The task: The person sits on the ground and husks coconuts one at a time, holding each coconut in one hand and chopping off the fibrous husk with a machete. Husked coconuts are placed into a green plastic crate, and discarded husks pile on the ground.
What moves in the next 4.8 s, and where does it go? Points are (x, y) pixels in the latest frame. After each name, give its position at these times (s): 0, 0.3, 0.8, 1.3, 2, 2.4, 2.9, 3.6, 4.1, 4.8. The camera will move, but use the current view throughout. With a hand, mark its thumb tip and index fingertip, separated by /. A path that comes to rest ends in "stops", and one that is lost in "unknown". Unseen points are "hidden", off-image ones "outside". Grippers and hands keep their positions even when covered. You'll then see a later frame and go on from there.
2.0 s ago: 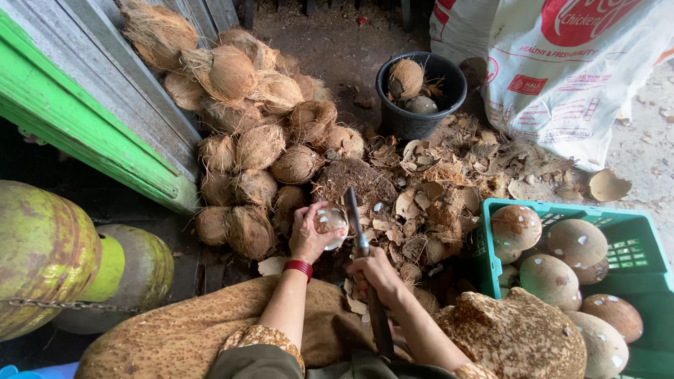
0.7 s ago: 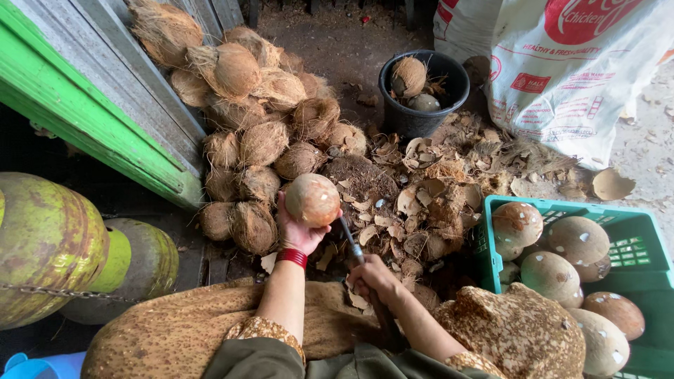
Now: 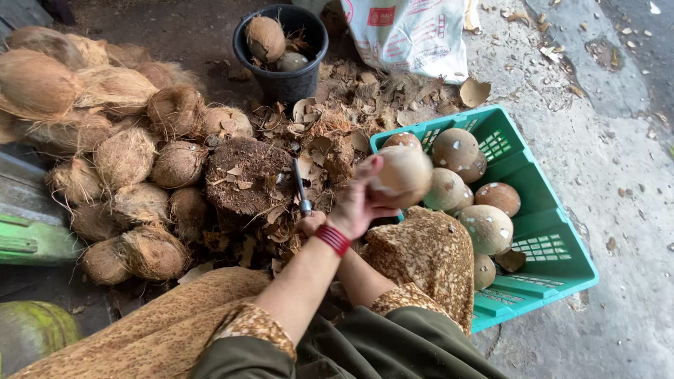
machete with dark handle: (305, 206) (304, 207) (297, 193) (302, 205) (302, 205) (319, 204) (330, 216) (324, 217) (312, 202) (299, 221)
smooth peeled coconut: (400, 176) (486, 206) hidden hidden hidden hidden hidden hidden hidden hidden
brown coconut: (35, 84) (35, 84) (35, 84) (35, 84) (35, 84) (35, 84) (35, 84) (43, 92) (96, 153) (199, 223)
coconut with pointed fibrous husk: outside outside outside outside outside outside outside outside outside (184, 137)
left hand: (375, 163)/(384, 152) (357, 178)/(331, 146) (183, 281)/(172, 291) (205, 227)/(188, 223) (394, 297)/(425, 251) (197, 218)/(176, 215) (183, 205)/(136, 210) (102, 129)/(79, 64) (141, 167)/(73, 146) (187, 227)/(197, 223)
right hand: (287, 217)/(288, 220) (289, 221)/(289, 224) (310, 210)/(316, 198) (434, 194)/(414, 173) (357, 173)/(355, 172) (337, 229)/(343, 205) (345, 236)/(350, 221) (330, 240)/(334, 207) (318, 218)/(320, 204) (299, 237)/(300, 235)

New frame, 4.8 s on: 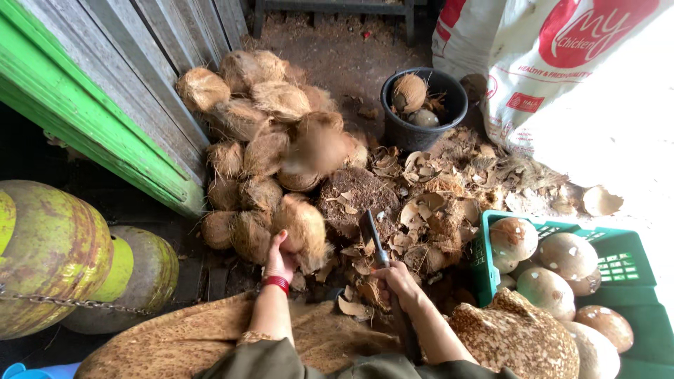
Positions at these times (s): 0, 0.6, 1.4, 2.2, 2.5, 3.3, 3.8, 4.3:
machete with dark handle: (382, 259) (383, 239) (397, 256) (396, 256) (394, 249) (388, 252) (394, 248) (377, 257)
brown coconut: (299, 226) (340, 226) (355, 229) (355, 225) (348, 225) (331, 242) (339, 227) (337, 230)
coconut with pointed fibrous husk: (316, 153) (334, 173) (321, 165) (309, 179) stops
left hand: (287, 225)/(289, 223) (359, 234)/(319, 201) (361, 254)/(357, 197) (370, 244)/(347, 196) (359, 246)/(339, 198) (345, 246)/(322, 210) (348, 218)/(309, 214) (354, 234)/(326, 203)
right hand: (373, 273)/(374, 272) (366, 247)/(370, 251) (385, 269)/(391, 268) (379, 265)/(380, 261) (383, 269)/(389, 272) (373, 265)/(377, 259) (381, 263)/(389, 263) (362, 277)/(367, 277)

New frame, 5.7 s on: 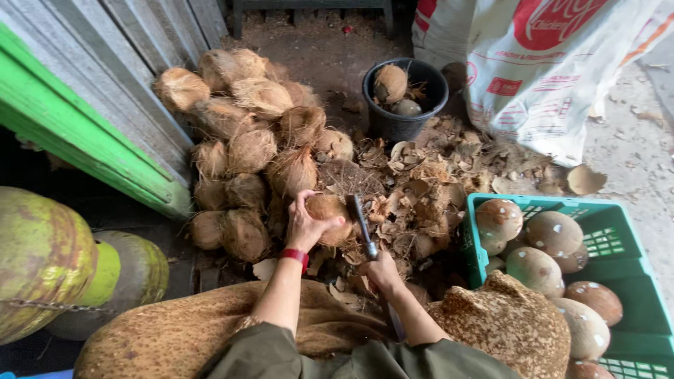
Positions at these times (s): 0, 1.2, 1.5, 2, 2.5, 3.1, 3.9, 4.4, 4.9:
machete with dark handle: (371, 251) (386, 230) (391, 230) (376, 253) (360, 258) (364, 254) (362, 245) (367, 252) (363, 254)
brown coconut: (326, 219) (319, 238) (321, 233) (330, 218) (318, 226) (319, 219) (327, 219) (324, 221) (316, 223)
left hand: (342, 224)/(312, 191) (338, 245)/(316, 200) (335, 238)/(312, 195) (340, 239)/(322, 198) (335, 244)/(313, 205) (332, 236)/(306, 197) (346, 237)/(318, 201) (339, 236)/(310, 201) (331, 239)/(298, 208)
right hand: (360, 267)/(364, 267) (361, 236)/(369, 241) (368, 242)/(378, 250) (359, 268)/(362, 271) (347, 279)/(349, 280) (357, 275)/(354, 276) (354, 265)/(358, 261) (353, 271)/(357, 270) (351, 275)/(354, 271)

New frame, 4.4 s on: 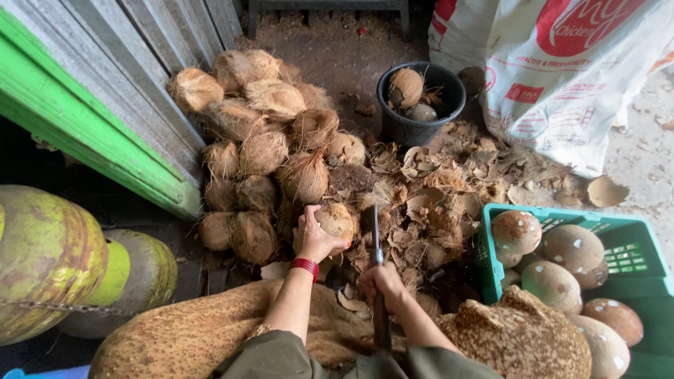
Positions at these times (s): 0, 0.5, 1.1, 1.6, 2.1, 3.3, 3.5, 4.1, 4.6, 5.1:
machete with dark handle: (377, 258) (373, 260) (361, 254) (365, 233) (362, 258) (384, 253) (379, 253) (377, 254) (376, 248) (377, 254)
brown coconut: (334, 225) (326, 227) (317, 234) (319, 236) (319, 237) (348, 219) (336, 219) (340, 224) (345, 222) (344, 215)
left hand: (349, 241)/(321, 204) (341, 244)/(308, 211) (332, 240)/(299, 221) (336, 253)/(305, 215) (337, 250)/(306, 217) (361, 249)/(341, 196) (359, 239)/(329, 203) (356, 249)/(337, 196) (351, 245)/(338, 195) (355, 243)/(343, 194)
right hand: (362, 277)/(366, 276) (360, 281)/(363, 278) (361, 276)/(359, 280) (361, 256)/(361, 248) (359, 282)/(364, 282) (370, 274)/(377, 267) (367, 277)/(373, 272) (366, 274)/(375, 271) (366, 269)/(374, 266) (363, 273)/(371, 271)

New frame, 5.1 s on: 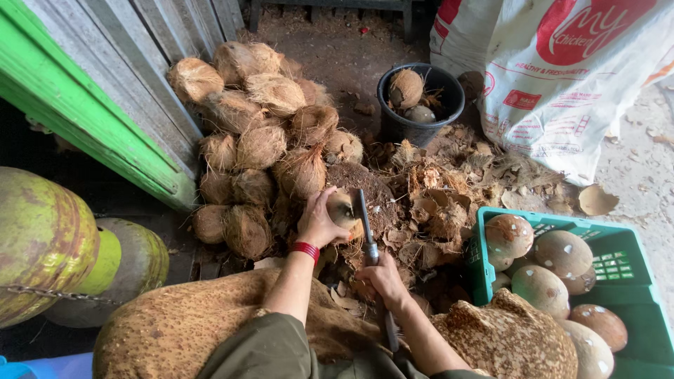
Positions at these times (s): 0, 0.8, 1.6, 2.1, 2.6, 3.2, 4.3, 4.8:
machete with dark handle: (372, 253) (371, 246) (378, 250) (373, 252) (372, 251) (376, 240) (368, 249) (362, 247)
right hand: (357, 272)/(365, 269) (359, 266)/(365, 262) (360, 254)/(367, 255) (358, 260)/(363, 259) (361, 256)/(364, 259) (361, 254)/(366, 255) (364, 268)/(360, 265) (351, 256)/(355, 257)

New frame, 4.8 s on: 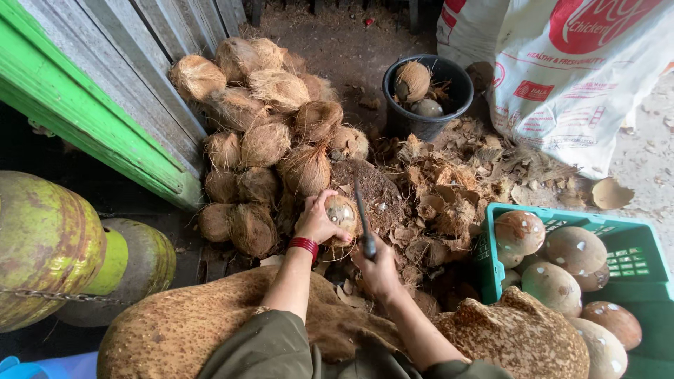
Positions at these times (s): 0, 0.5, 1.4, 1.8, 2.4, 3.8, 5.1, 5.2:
machete with dark handle: (369, 244) (386, 247) (382, 242) (376, 253) (372, 254) (368, 247) stops
right hand: (357, 254)/(361, 254) (371, 256)/(376, 255) (372, 260)/(377, 260) (363, 273)/(367, 271) (367, 269)/(364, 272) (363, 257)/(362, 256) (360, 269)/(362, 268) (363, 259)/(367, 260)

